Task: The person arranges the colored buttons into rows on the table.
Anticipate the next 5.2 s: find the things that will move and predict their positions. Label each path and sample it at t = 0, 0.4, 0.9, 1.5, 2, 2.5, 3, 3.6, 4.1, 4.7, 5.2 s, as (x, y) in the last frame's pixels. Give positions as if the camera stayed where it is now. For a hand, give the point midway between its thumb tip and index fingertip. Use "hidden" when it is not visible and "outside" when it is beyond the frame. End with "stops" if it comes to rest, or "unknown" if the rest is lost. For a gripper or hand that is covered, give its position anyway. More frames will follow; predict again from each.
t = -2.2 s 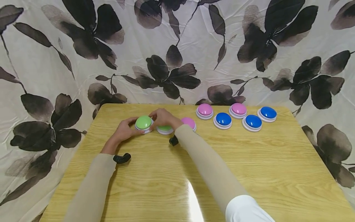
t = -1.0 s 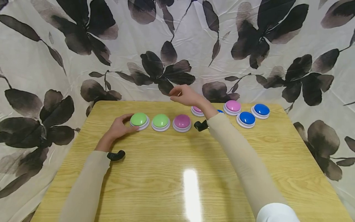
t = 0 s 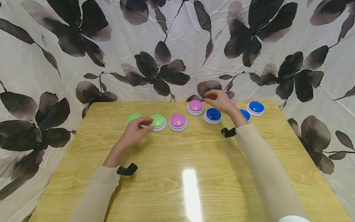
blue button with white base: (213, 115) (213, 115) (213, 115) (213, 115) (213, 116) (214, 117) (215, 120) (217, 128) (210, 137) (198, 146) (184, 150)
left hand: (148, 123) (164, 131) (177, 136) (190, 141) (192, 141) (194, 140) (197, 138) (198, 132) (197, 136) (189, 145) (176, 150)
right hand: (199, 98) (208, 105) (210, 111) (208, 114) (208, 115) (207, 116) (209, 119) (210, 126) (204, 135) (192, 144) (181, 149)

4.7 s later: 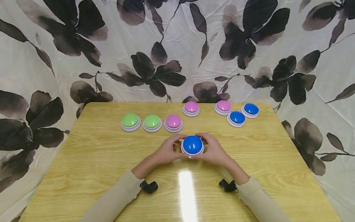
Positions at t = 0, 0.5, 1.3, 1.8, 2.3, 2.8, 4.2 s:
blue button with white base: (192, 146) (179, 150) (153, 150) (135, 146) (123, 140) (115, 133) (105, 120)
left hand: (184, 145) (171, 150) (146, 150) (129, 146) (117, 139) (109, 133) (99, 119)
right hand: (188, 145) (176, 150) (150, 149) (133, 146) (122, 138) (113, 132) (105, 118)

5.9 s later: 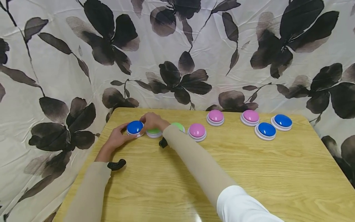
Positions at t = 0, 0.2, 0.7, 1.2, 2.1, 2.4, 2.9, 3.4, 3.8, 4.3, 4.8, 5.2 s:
right hand: (135, 127) (135, 126) (135, 126) (147, 115) (199, 112) (210, 112) (216, 115) (217, 117) (213, 117) (211, 117) (212, 119) (212, 121)

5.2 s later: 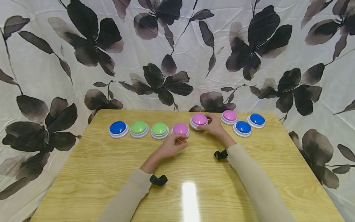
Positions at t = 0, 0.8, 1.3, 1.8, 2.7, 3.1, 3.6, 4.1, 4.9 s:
pink button with white base: (199, 121) (202, 136) (197, 149) (189, 157) (180, 154) (181, 150) stops
left hand: (182, 141) (186, 139) (184, 147) (179, 155) (172, 154) (173, 150) stops
right hand: (195, 121) (198, 135) (193, 149) (185, 157) (176, 154) (176, 151) stops

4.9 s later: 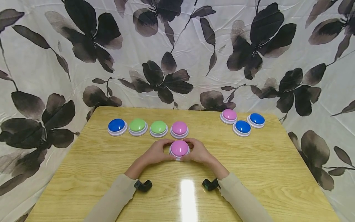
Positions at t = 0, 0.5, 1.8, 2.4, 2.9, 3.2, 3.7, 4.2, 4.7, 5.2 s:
blue button with white base: (242, 128) (242, 128) (242, 128) (242, 128) (242, 129) (243, 128) (241, 127) (236, 133) (230, 141) (222, 147)
left hand: (171, 149) (171, 149) (178, 142) (197, 143) (211, 147) (216, 147) (217, 143) (219, 140) (216, 141) (211, 145)
right hand: (176, 149) (176, 149) (229, 123) (240, 123) (239, 126) (238, 126) (236, 127) (230, 132) (224, 140) (215, 145)

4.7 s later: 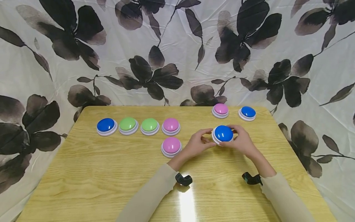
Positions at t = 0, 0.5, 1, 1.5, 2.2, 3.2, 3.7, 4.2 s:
blue button with white base: (223, 134) (215, 141) (200, 145) (180, 148) (153, 145) (145, 144) stops
left hand: (209, 136) (205, 140) (192, 145) (172, 148) (146, 146) (138, 144) stops
right hand: (217, 134) (209, 140) (195, 145) (177, 148) (150, 146) (143, 144) stops

